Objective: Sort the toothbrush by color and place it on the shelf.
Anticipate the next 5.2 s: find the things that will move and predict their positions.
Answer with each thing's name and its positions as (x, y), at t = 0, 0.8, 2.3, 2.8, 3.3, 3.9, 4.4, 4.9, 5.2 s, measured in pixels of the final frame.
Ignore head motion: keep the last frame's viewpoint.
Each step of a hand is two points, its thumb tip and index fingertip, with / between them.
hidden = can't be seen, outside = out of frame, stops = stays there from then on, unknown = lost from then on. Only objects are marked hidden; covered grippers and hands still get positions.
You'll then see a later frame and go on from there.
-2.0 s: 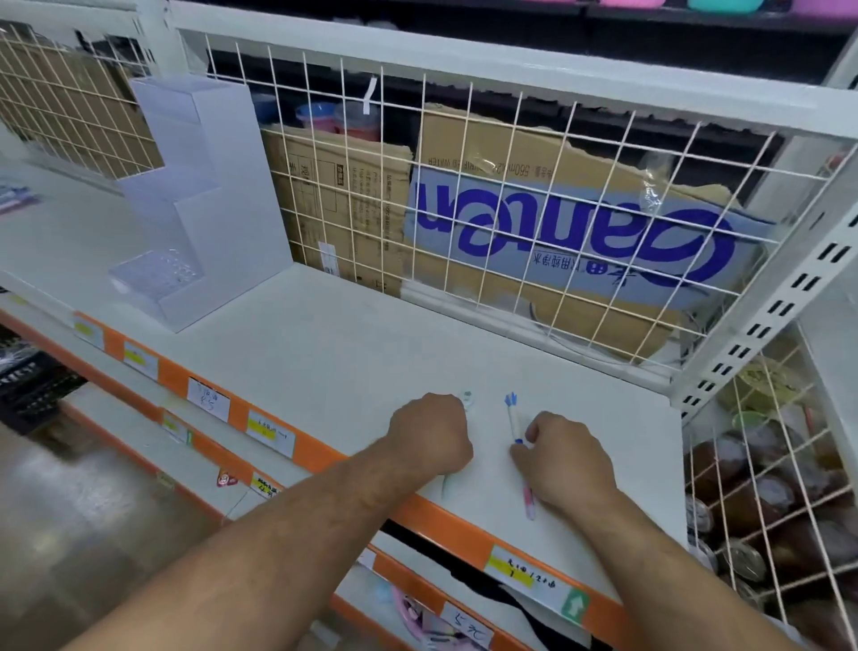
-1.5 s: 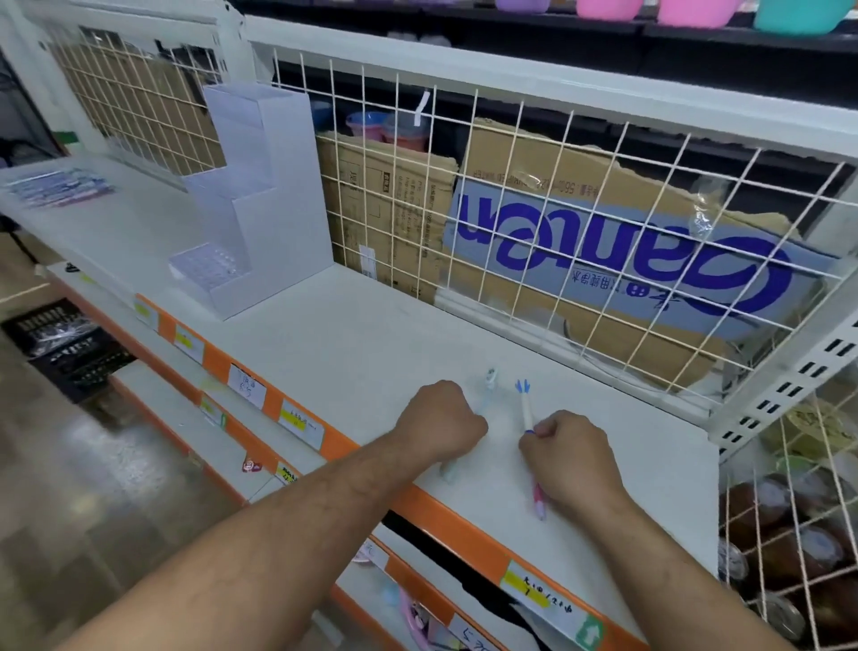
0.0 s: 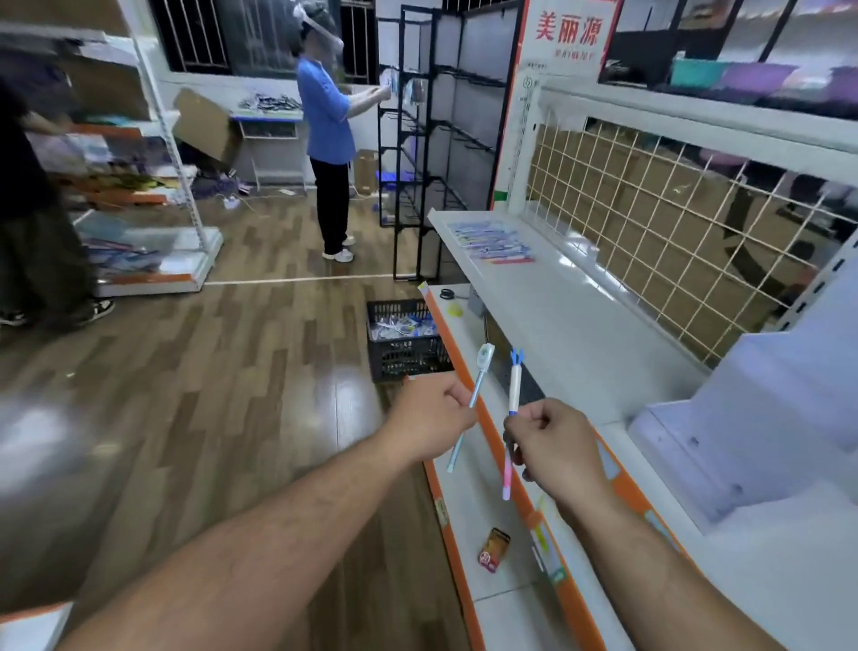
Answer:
pale blue toothbrush: (471, 407) (390, 277) (521, 261) (519, 277) stops
white, blue and pink toothbrush: (512, 423) (428, 294) (533, 269) (541, 282) (560, 302) (583, 332) (577, 328) stops
left hand: (470, 414)/(468, 410) (389, 280)/(389, 277) (518, 257)/(517, 260) (523, 274)/(520, 266) (545, 273)/(555, 270) (566, 291)/(577, 288) (566, 293)/(576, 290) (538, 272)/(548, 271) (515, 257)/(525, 252)
right hand: (514, 422)/(514, 430) (427, 293)/(426, 298) (534, 268)/(531, 269) (543, 280)/(539, 282) (563, 302)/(558, 303) (588, 330)/(585, 336) (582, 324)/(583, 330) (560, 285)/(579, 290) (540, 270)/(557, 276)

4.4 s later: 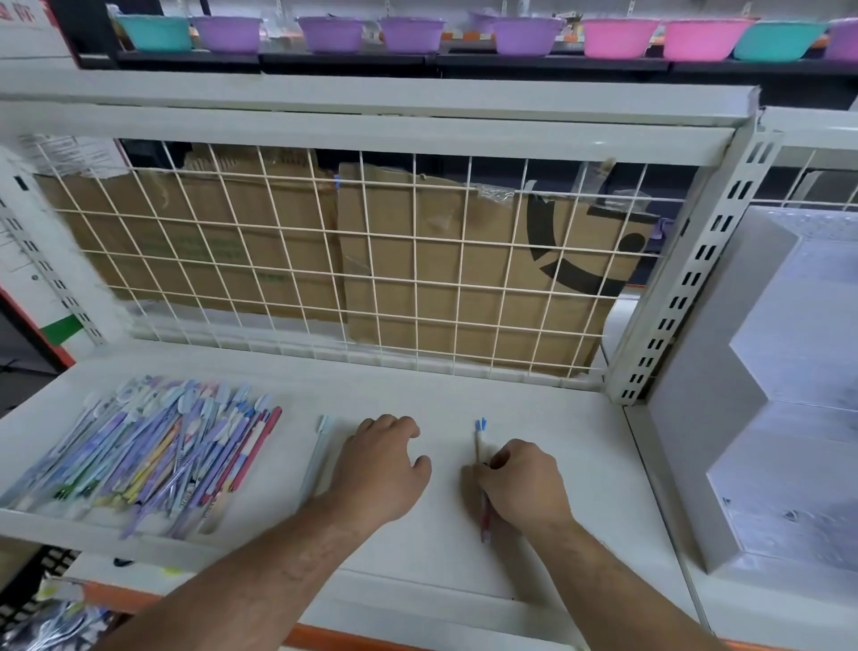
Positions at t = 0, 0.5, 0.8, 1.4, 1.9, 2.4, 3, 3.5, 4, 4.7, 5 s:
red toothbrush: hidden hidden hidden hidden hidden (293, 418) (371, 444) (577, 489) (622, 489) (631, 479) (631, 479)
red toothbrush: hidden hidden hidden hidden (292, 424) (296, 412) (377, 432) (497, 440) (543, 443) (598, 464) (615, 474)
pale blue toothbrush: hidden hidden hidden hidden hidden hidden hidden hidden hidden (589, 451) (558, 445)
white and orange toothbrush: hidden hidden hidden hidden hidden (257, 457) (329, 474) (475, 477) (528, 477) (559, 492) (533, 484)
left hand: (424, 448)/(418, 425) (357, 456)/(355, 431) (274, 454)/(270, 424) (236, 458)/(247, 449) (244, 464)/(258, 457) (270, 442)/(272, 447) (364, 459)/(364, 464) (494, 462)/(492, 470) (544, 457)/(541, 460) (587, 479)/(583, 486) (559, 472)/(558, 472)
right hand: (484, 469)/(492, 475) (416, 450)/(436, 429) (359, 454)/(386, 436) (337, 469)/(365, 452) (346, 475)/(367, 461) (330, 475)/(339, 475) (357, 490)/(358, 489) (582, 523)/(575, 525) (632, 504)/(631, 517) (597, 479)/(597, 491) (628, 496)/(623, 499)

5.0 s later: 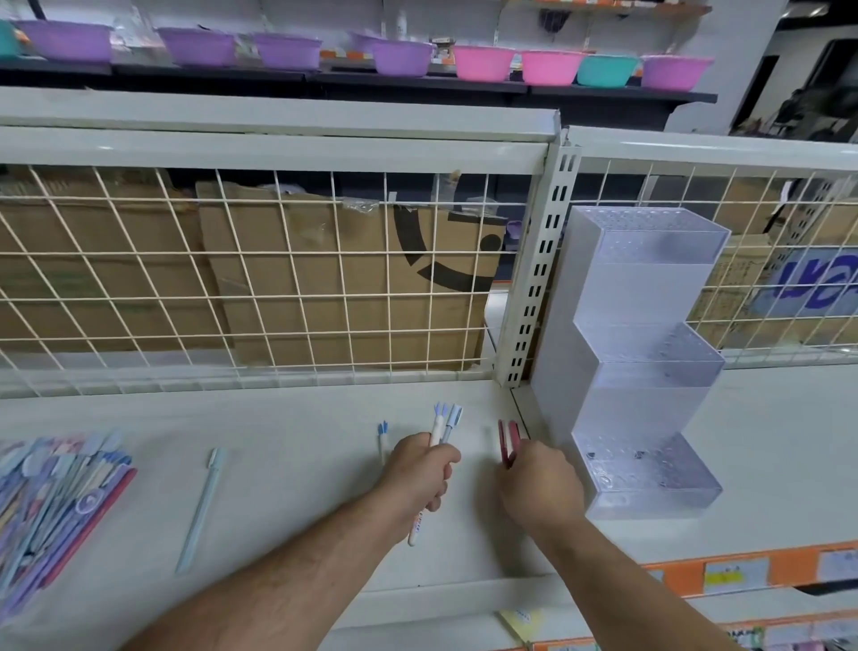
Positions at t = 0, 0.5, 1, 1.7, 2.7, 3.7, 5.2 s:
pale blue toothbrush: (448, 432) (432, 426) (350, 445) (219, 500) (209, 498) stops
white and orange toothbrush: (426, 472) (408, 473) (332, 495) (117, 537) (348, 482) (354, 469) (354, 469)
red toothbrush: (88, 526) (88, 526) (88, 526) (88, 526) (88, 526) (88, 526) (151, 474)
left hand: (451, 457)/(450, 457) (436, 450)/(441, 458) (356, 458)/(360, 469) (141, 508)/(136, 518) (329, 470)/(325, 458) (227, 480)/(225, 464) (124, 503)/(135, 476)
right hand: (514, 466)/(511, 470) (477, 449)/(480, 462) (356, 475)/(356, 494) (237, 518)/(236, 539) (359, 491)/(363, 501) (274, 475)/(295, 454) (199, 503)/(209, 497)

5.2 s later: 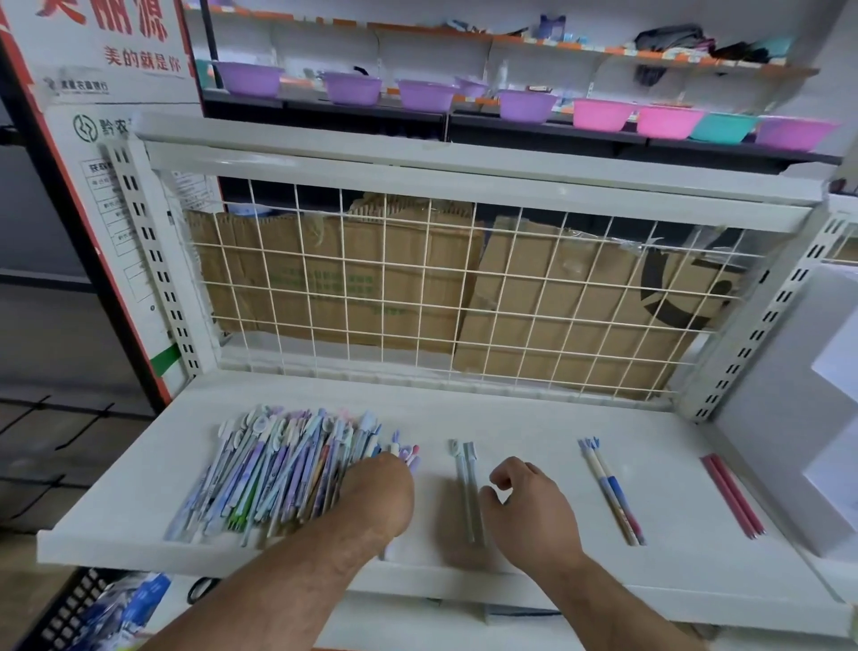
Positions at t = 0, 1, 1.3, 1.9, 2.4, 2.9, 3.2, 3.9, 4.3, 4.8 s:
red toothbrush: (412, 454) (576, 456) (665, 478) (723, 477) (724, 493) stops
purple toothbrush: hidden (559, 436) (636, 450) (666, 454) (628, 462) (516, 496) (485, 488) stops
blue toothbrush: hidden hidden (634, 496) (660, 489) (617, 481) (481, 467) (457, 471) (530, 466) (662, 482) (709, 482)
white and orange toothbrush: hidden (552, 486) (634, 509) (658, 498) (616, 490) (479, 484) (455, 489) (517, 476) (597, 493) (642, 488)
purple toothbrush: hidden (546, 498) (630, 511) (658, 505) (618, 499) (477, 494) (450, 498) (521, 502) (601, 508) (652, 506)
left hand: (400, 474)/(392, 453) (564, 469)/(571, 474) (642, 483)/(645, 490) (674, 474)/(676, 483) (634, 468)/(638, 471) (498, 454)/(492, 464) (470, 463)/(467, 479) (539, 462)/(545, 467) (609, 473)/(613, 481) (663, 476)/(655, 486)
right hand: (489, 483)/(492, 479) (573, 487)/(581, 485) (666, 502)/(667, 500) (732, 502)/(722, 498) (636, 484)/(644, 497) (524, 505)/(528, 516) (500, 501)/(501, 513) (541, 491)/(542, 506) (677, 511)/(677, 519) (736, 505)/(730, 504)

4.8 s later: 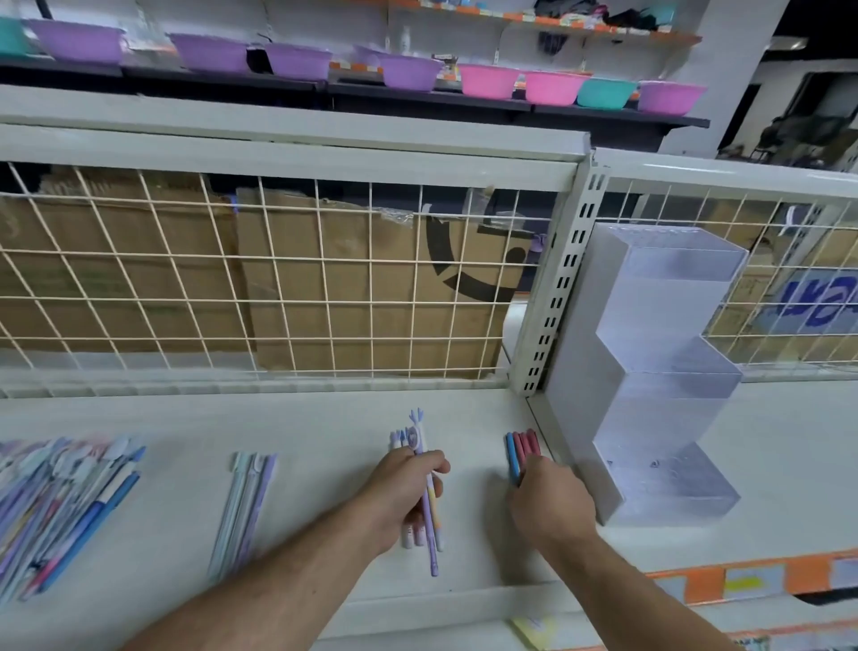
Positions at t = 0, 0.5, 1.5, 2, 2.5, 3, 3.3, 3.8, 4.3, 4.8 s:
white and orange toothbrush: (429, 481) (405, 455) (391, 467) (393, 493) stops
purple toothbrush: (425, 502) (412, 501) (342, 514) (282, 515) (193, 522) (255, 504) (271, 507) stops
blue toothbrush: (90, 532) (90, 532) (90, 532) (90, 532) (90, 532) (90, 532) (90, 532) (113, 507) (136, 485) (177, 486)
left hand: (444, 466)/(442, 477) (423, 460)/(428, 467) (330, 502)/(340, 492) (273, 504)/(279, 510) (179, 512)/(151, 511) (246, 489)/(249, 487) (224, 481)/(236, 487) (155, 489)/(139, 477) (110, 511)/(112, 498) (104, 517)/(128, 498)
right hand: (530, 483)/(526, 483) (423, 487)/(426, 499) (389, 486)/(393, 499) (267, 522)/(281, 525) (269, 502)/(259, 513) (233, 512)/(249, 505) (271, 518)/(272, 510) (263, 474)/(260, 496) (251, 478)/(245, 501) (244, 494)/(238, 514)

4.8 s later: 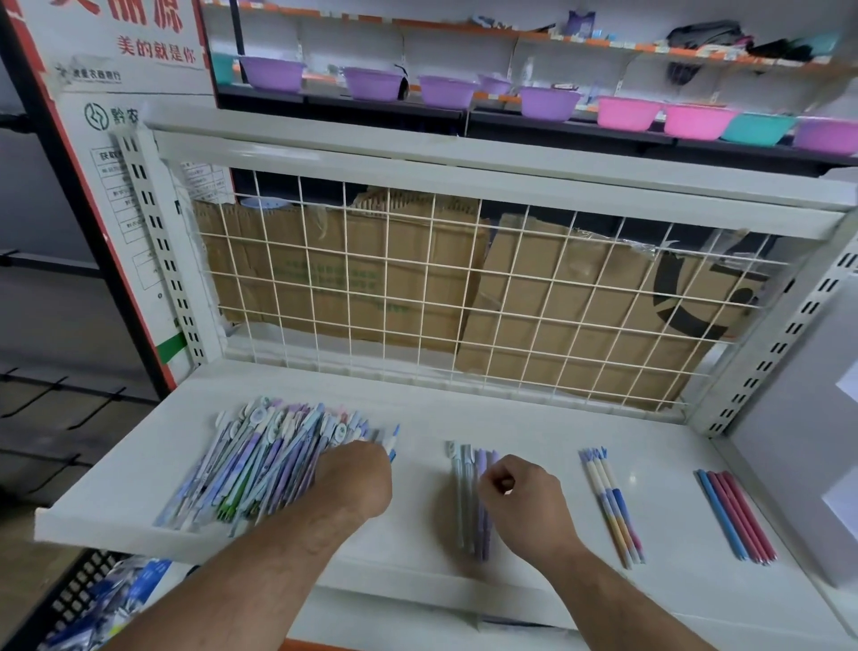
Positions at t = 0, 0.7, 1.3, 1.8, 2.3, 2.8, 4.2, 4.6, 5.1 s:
blue toothbrush: (426, 461) (494, 474) (653, 495) (714, 500) stops
blue toothbrush: hidden (484, 482) (614, 503) (669, 502) (689, 499) (715, 494) (706, 511) stops
pale grey-blue toothbrush: hidden hidden hidden (650, 513) (662, 515) (638, 489) (472, 486) (454, 485) hidden
white and pink toothbrush with blue head: (391, 443) (467, 473) (591, 490) (639, 491) (650, 488) (633, 484) (437, 475) (401, 480) (470, 474)
left hand: (359, 476)/(367, 464) (489, 459)/(491, 470) (609, 481)/(611, 491) (663, 482)/(654, 489) (676, 477)/(672, 490) (652, 482)/(665, 489) (450, 461)/(455, 468) (411, 467)/(419, 474) (483, 470)/(483, 482)
right hand: (491, 480)/(489, 497) (496, 490)/(501, 495) (663, 520)/(663, 513) (731, 516)/(727, 513) (684, 514)/(693, 515) (718, 510)/(719, 513) (484, 505)/(486, 516) (458, 506)/(459, 518) (474, 490)/(485, 509)

